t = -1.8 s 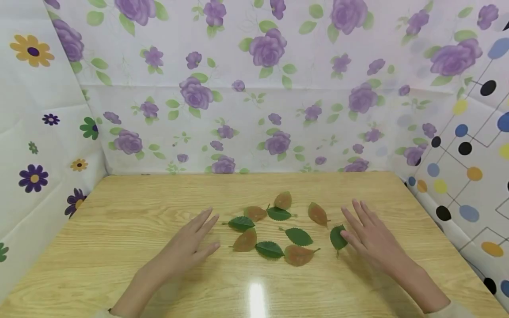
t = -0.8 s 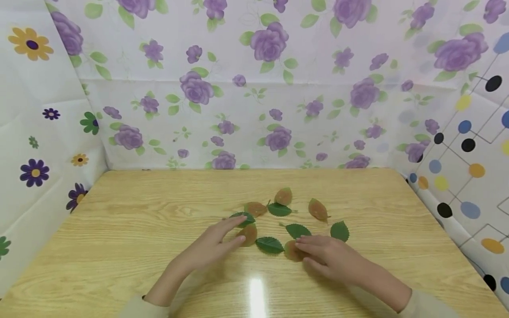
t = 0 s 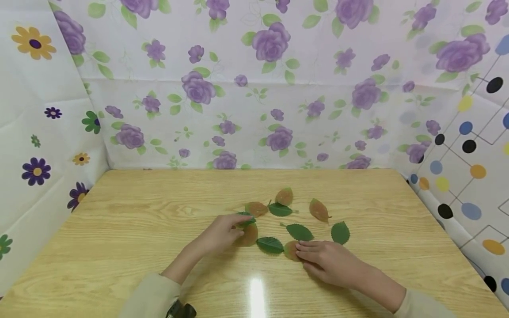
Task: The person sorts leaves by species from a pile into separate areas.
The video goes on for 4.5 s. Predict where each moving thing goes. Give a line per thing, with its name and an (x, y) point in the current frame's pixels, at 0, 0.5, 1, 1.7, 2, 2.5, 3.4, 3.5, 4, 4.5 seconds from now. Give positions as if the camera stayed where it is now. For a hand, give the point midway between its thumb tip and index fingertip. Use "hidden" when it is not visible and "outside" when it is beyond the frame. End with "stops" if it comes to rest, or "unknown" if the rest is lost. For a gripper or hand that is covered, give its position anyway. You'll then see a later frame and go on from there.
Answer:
orange-brown leaf: (250, 236) (251, 234) (250, 236) (243, 226) (238, 212) (232, 192) (181, 186) (176, 191) (178, 197) (179, 197)
left hand: (246, 224) (248, 228) (249, 229) (238, 218) (233, 205) (227, 186) (177, 183) (172, 185) (174, 191) (175, 194)

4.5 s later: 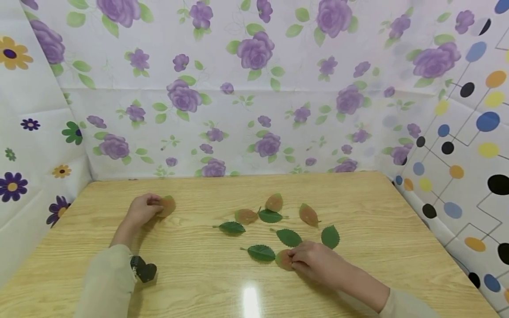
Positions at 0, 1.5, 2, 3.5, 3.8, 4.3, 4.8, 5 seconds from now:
orange-brown leaf: (285, 260) (262, 221) (221, 199) (186, 208) stops
right hand: (287, 262) (263, 217) (225, 194) (191, 203) (194, 202) stops

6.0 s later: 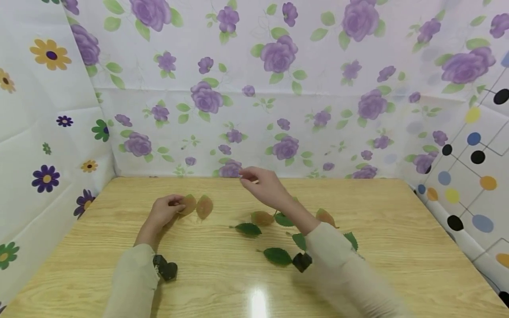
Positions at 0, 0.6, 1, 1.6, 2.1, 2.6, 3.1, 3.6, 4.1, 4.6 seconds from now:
orange-brown leaf: (262, 218) (262, 218) (262, 218) (262, 218) (262, 218) (262, 218) (265, 218) (264, 218) (267, 216) (258, 203)
left hand: (184, 201) (184, 201) (183, 201) (178, 193) (191, 181) (243, 195) (259, 210) (258, 215) (258, 217) (252, 203)
right hand: (237, 177) (283, 197) (285, 210) (285, 213) stops

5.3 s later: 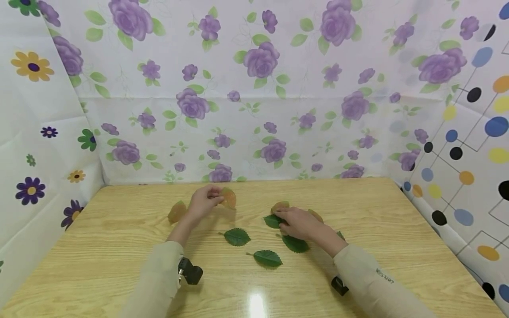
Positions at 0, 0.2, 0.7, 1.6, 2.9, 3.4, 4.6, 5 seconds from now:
orange-brown leaf: (227, 197) (220, 202) (214, 209) stops
orange-brown leaf: (280, 207) (280, 207) (280, 207) (274, 204) (258, 199) (231, 203) (229, 207) (231, 208)
left hand: (221, 194) (214, 198) (208, 203) stops
right hand: (274, 217) (274, 217) (272, 214) (268, 209) (258, 197) (235, 202) (234, 203) (232, 192)

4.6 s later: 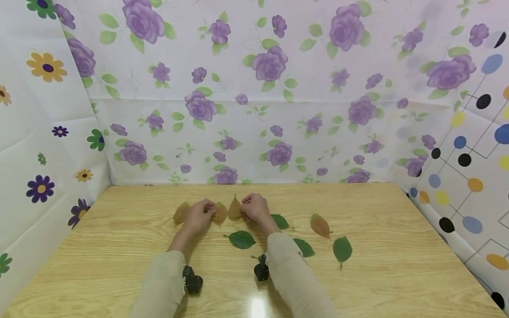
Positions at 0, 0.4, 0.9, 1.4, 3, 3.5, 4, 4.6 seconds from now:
left hand: (214, 207) (214, 208) (214, 208) (213, 206) (282, 228) stops
right hand: (239, 205) (237, 194) (262, 187) (303, 202) (314, 220) stops

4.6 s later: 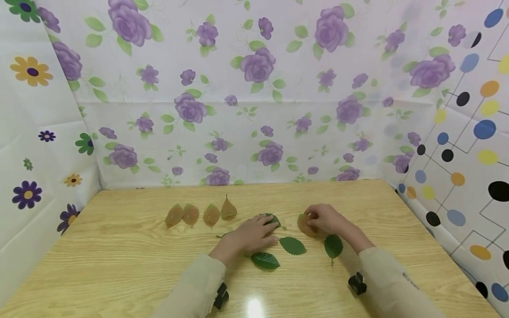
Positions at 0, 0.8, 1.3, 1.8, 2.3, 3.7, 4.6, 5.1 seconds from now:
orange-brown leaf: (305, 223) (270, 194) (244, 199) (246, 205) stops
right hand: (302, 217) (270, 189) (246, 194) (248, 199) (246, 200) (262, 187) (309, 223) (325, 246)

